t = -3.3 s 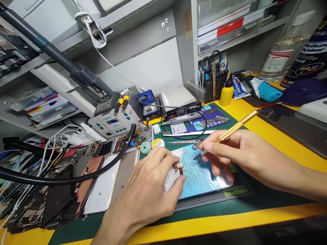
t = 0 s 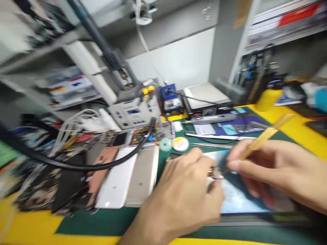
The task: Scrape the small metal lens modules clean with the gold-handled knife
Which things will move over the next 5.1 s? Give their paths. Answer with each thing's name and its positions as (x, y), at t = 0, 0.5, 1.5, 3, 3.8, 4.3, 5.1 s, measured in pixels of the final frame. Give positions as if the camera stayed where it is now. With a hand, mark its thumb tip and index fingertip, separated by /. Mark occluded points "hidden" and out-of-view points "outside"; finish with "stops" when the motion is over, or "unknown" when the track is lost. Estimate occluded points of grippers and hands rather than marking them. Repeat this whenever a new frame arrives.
left hand: (219, 181)/(223, 177) (213, 177)/(216, 173) (214, 175)/(223, 173) (212, 178)/(224, 172) stops
right hand: (232, 167)/(236, 173) (230, 173)/(234, 169) (226, 173)/(229, 172) (231, 171)/(235, 172) (228, 172)/(233, 172) (229, 172)/(232, 170) (228, 169)/(236, 172)

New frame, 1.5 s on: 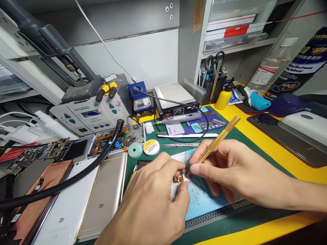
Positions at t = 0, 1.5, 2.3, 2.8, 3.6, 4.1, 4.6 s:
gold-handled knife: (214, 145) (214, 145) (211, 143) (210, 143) (212, 142) (209, 143) (207, 142)
right hand: (189, 175)/(192, 172) (192, 173)/(197, 171) (190, 173)/(195, 172) (191, 173)/(194, 169) (191, 171)/(198, 172) (184, 168)/(199, 173) (183, 168)/(199, 172)

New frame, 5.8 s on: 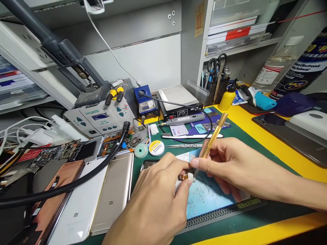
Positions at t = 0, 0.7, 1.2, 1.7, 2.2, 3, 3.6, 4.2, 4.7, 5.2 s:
gold-handled knife: (212, 143) (216, 143) (216, 144) (218, 146) stops
right hand: (188, 167)/(205, 172) (195, 165)/(199, 167) (194, 163)/(199, 168) (197, 174)/(200, 171) (198, 175)/(202, 175) (197, 172)/(202, 171) (198, 171)/(201, 172) (197, 172)/(202, 174) (197, 174)/(202, 177) (197, 173)/(201, 175)

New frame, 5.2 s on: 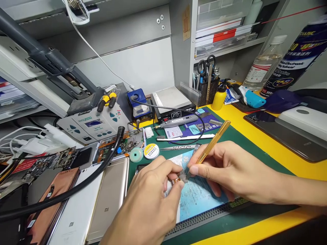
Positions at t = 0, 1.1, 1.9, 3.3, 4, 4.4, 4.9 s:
gold-handled knife: (209, 148) (207, 146) (201, 146) (195, 146) (195, 146) (194, 145) (192, 146)
left hand: (178, 179)/(184, 175) (178, 178)/(185, 174) (179, 179)/(188, 175) (178, 179)/(187, 178) (179, 180)/(187, 174) (179, 179)/(188, 174) (179, 179)/(186, 183)
right hand: (188, 175)/(192, 176) (187, 175)/(192, 174) (184, 173)/(189, 172) (181, 175)/(188, 172) (180, 163)/(193, 169) (180, 162)/(192, 170) (177, 166)/(190, 169)

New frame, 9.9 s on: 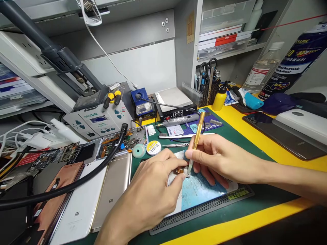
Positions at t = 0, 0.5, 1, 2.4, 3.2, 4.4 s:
gold-handled knife: (196, 143) (197, 142) (197, 142) (198, 139) (212, 134) (214, 135)
small metal module with copper flex cable: (183, 171) (184, 170) (184, 169) (183, 169) (187, 165) (187, 165)
left hand: (183, 173)/(193, 169) (183, 172)/(192, 173) (183, 172)/(193, 167) (180, 171)/(188, 169) (176, 192)/(187, 179) (192, 199)/(193, 177)
right hand: (182, 157)/(193, 162) (183, 158)/(193, 162) (184, 155)/(192, 159) (185, 152)/(196, 156) (197, 146)/(207, 156) (199, 147)/(208, 156)

